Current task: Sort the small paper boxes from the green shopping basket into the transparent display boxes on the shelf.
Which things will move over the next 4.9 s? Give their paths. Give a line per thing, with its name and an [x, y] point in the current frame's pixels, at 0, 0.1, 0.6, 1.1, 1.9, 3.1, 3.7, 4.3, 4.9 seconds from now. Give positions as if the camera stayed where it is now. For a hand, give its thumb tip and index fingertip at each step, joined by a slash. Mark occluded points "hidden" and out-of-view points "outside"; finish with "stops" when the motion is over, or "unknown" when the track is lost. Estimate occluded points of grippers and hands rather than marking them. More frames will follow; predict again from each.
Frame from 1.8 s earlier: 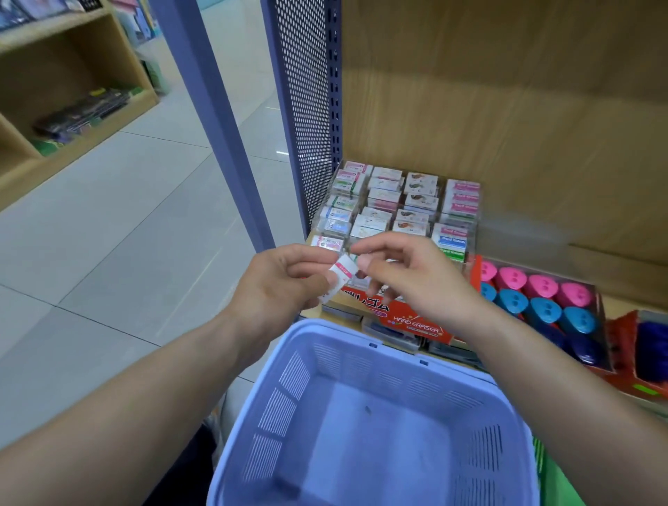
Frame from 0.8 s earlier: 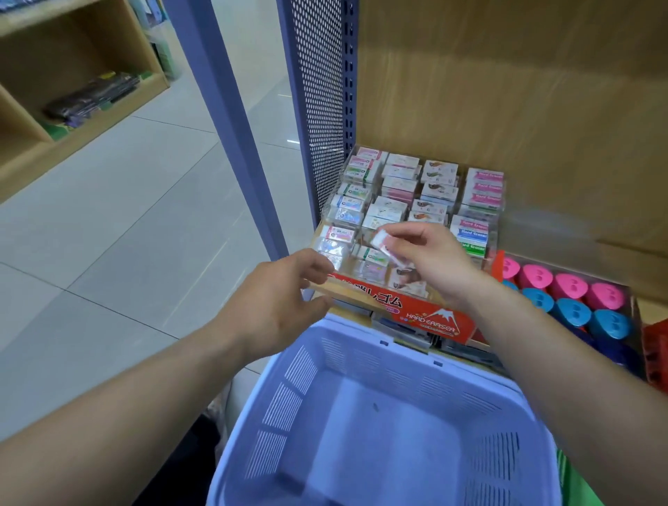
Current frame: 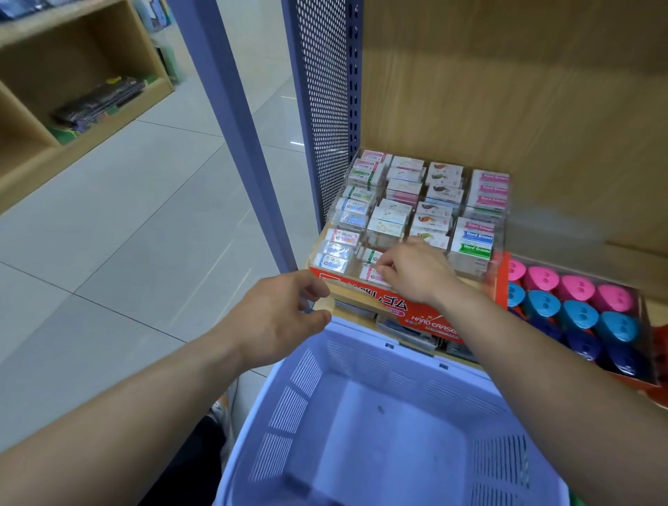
left hand: [329, 309]/[328, 293] [330, 311]/[331, 295] [476, 401]/[475, 374] outside outside outside outside outside outside
right hand: [376, 265]/[373, 268] [377, 267]/[368, 265] [554, 355]/[546, 328] outside outside outside outside outside outside

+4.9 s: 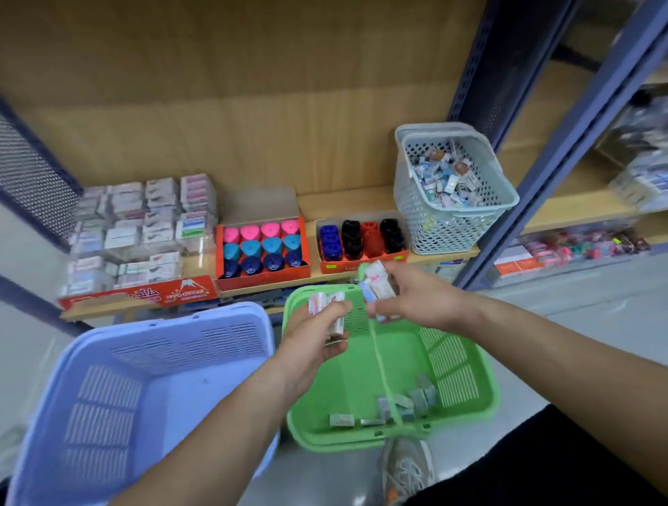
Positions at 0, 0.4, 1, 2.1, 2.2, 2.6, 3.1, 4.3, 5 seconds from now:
small white box with pale green print: hidden [267, 320] [246, 334] [160, 301] [145, 300] [134, 287] [128, 273] [117, 221] [117, 222]
small pale blue box: hidden hidden [227, 337] [92, 340] [85, 333] [99, 309] [94, 304] [14, 281] [36, 279]
small box with pink and purple pattern: [318, 305] [211, 329] [194, 337] [56, 322] [50, 321] [69, 297] [63, 295] outside outside
left hand: [350, 302]/[342, 304] [243, 317]/[249, 313] [230, 328]/[230, 317] [105, 319]/[109, 313] [97, 317]/[97, 309] [112, 297]/[103, 284] [103, 293]/[90, 280] [22, 267]/[2, 267] [39, 263]/[43, 257]
right hand: [366, 312]/[368, 291] [247, 331]/[246, 321] [235, 337]/[237, 320] [157, 311]/[140, 302] [147, 310]/[126, 299] [142, 304]/[131, 283] [139, 272]/[124, 266] [129, 219]/[125, 215] [57, 280]/[59, 257]

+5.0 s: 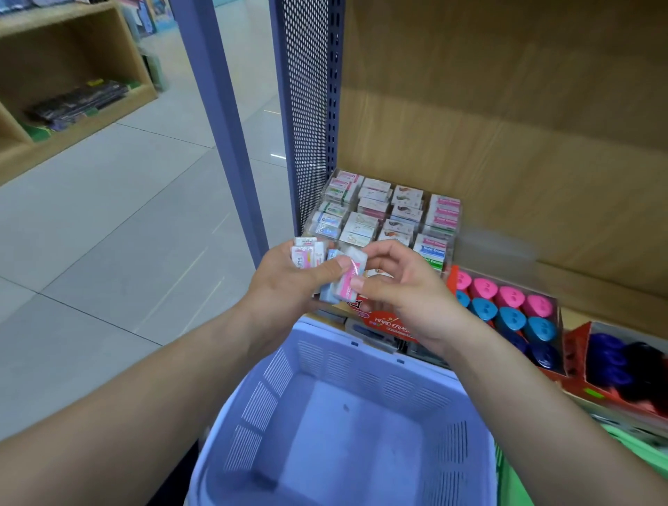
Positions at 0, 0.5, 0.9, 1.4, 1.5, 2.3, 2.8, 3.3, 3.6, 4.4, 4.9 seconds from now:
small white box with bright pink label: [350, 275] [388, 272] [445, 251] [434, 234] [432, 238] stops
small pale blue box: [331, 273] [335, 286] [338, 296] [341, 307] [345, 302] [349, 284] [355, 308] [383, 244] [390, 230] [413, 308] [420, 311]
small white box with picture: hidden hidden hidden hidden hidden [327, 280] [321, 298] [295, 292] [302, 289] [359, 300] [379, 304]
small box with pink and purple pattern: [303, 257] [283, 263] [305, 272] [321, 278] [322, 274] [305, 268] [302, 283] [276, 286] [283, 283] [342, 291] [361, 294]
left hand: [349, 261]/[339, 249] [327, 270]/[313, 261] [344, 284]/[333, 271] [358, 287]/[352, 277] [357, 282]/[354, 272] [344, 269]/[347, 263] [340, 294]/[339, 287] [308, 296]/[298, 282] [312, 293]/[305, 279] [370, 305]/[364, 291] [383, 305]/[385, 288]
right hand: [350, 284]/[357, 258] [389, 270]/[392, 262] [451, 253]/[454, 243] [445, 234]/[439, 228] [443, 239]/[441, 234] [351, 302]/[353, 272] [355, 307]/[356, 288] [383, 247]/[392, 239] [392, 240]/[393, 226] [418, 294]/[411, 296] [425, 287]/[416, 278]

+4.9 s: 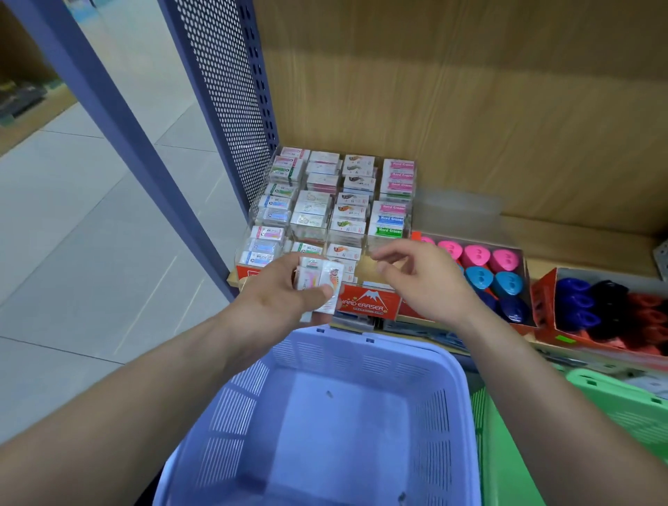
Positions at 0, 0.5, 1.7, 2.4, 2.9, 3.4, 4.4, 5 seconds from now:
small white box with picture: [329, 287] [381, 279] hidden hidden hidden hidden hidden hidden
small box with pink and purple pattern: [308, 279] [301, 285] [304, 284] [357, 262] [303, 255] [306, 260] stops
small white box with green stripe: hidden hidden [270, 287] [268, 268] [241, 278] [229, 280] [284, 267] [300, 247]
left hand: [333, 287]/[334, 268] [327, 288]/[321, 287] [299, 308]/[303, 286] [282, 279]/[285, 267] [243, 293]/[253, 278] [227, 288]/[232, 273] [273, 280]/[269, 262] [266, 308]/[262, 282]
right hand: [379, 259]/[370, 252] [382, 271]/[372, 261] [300, 283]/[299, 270] [364, 269]/[366, 256] [309, 250]/[302, 247] [308, 248]/[300, 241] [296, 282]/[294, 256] [321, 246]/[311, 248]

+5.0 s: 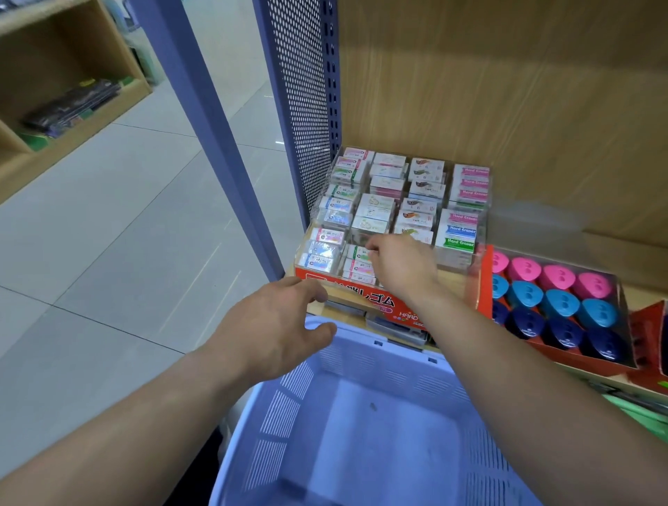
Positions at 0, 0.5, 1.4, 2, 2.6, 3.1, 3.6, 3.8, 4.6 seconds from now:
green shopping basket: [642, 423] [642, 423] outside outside outside outside outside outside outside
small white box with green stripe: [363, 254] [396, 269] hidden hidden hidden hidden hidden hidden hidden
left hand: [334, 318]/[328, 289] [514, 469]/[506, 424] outside outside outside outside outside outside outside
right hand: [382, 253]/[371, 254] [567, 374]/[559, 353] outside outside outside outside outside outside outside

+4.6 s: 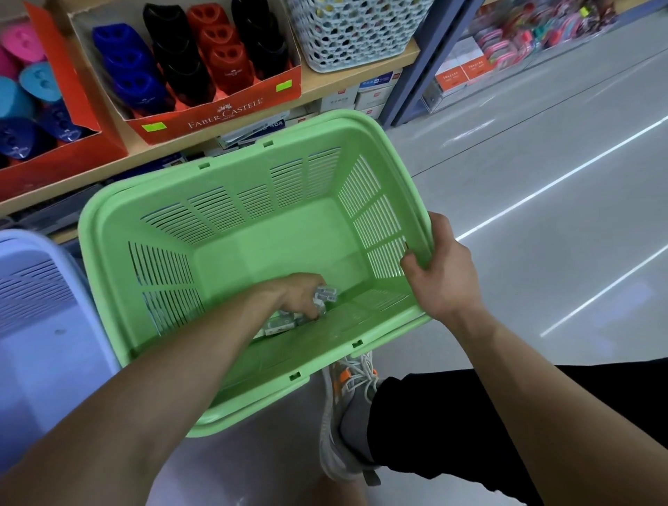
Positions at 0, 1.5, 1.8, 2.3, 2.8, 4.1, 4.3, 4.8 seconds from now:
green shopping basket: [259, 266] [307, 238] [307, 238] [307, 238] [307, 238] [307, 238] [307, 238] hidden
bunch of small wrapped boxes: [324, 297] [147, 384] [153, 395] [133, 357] [76, 354] hidden hidden hidden
small pink plastic-wrapped box: hidden [123, 286] [129, 315] [150, 244] [154, 270] outside outside outside
left hand: [314, 316]/[320, 295] [187, 334]/[191, 272] [202, 349]/[198, 285] [156, 305]/[165, 273] [126, 294]/[119, 258] outside outside outside
right hand: [414, 251]/[420, 223] [195, 315]/[177, 262] [82, 286]/[120, 291] [140, 243]/[139, 213] [154, 272]/[135, 245] outside outside outside

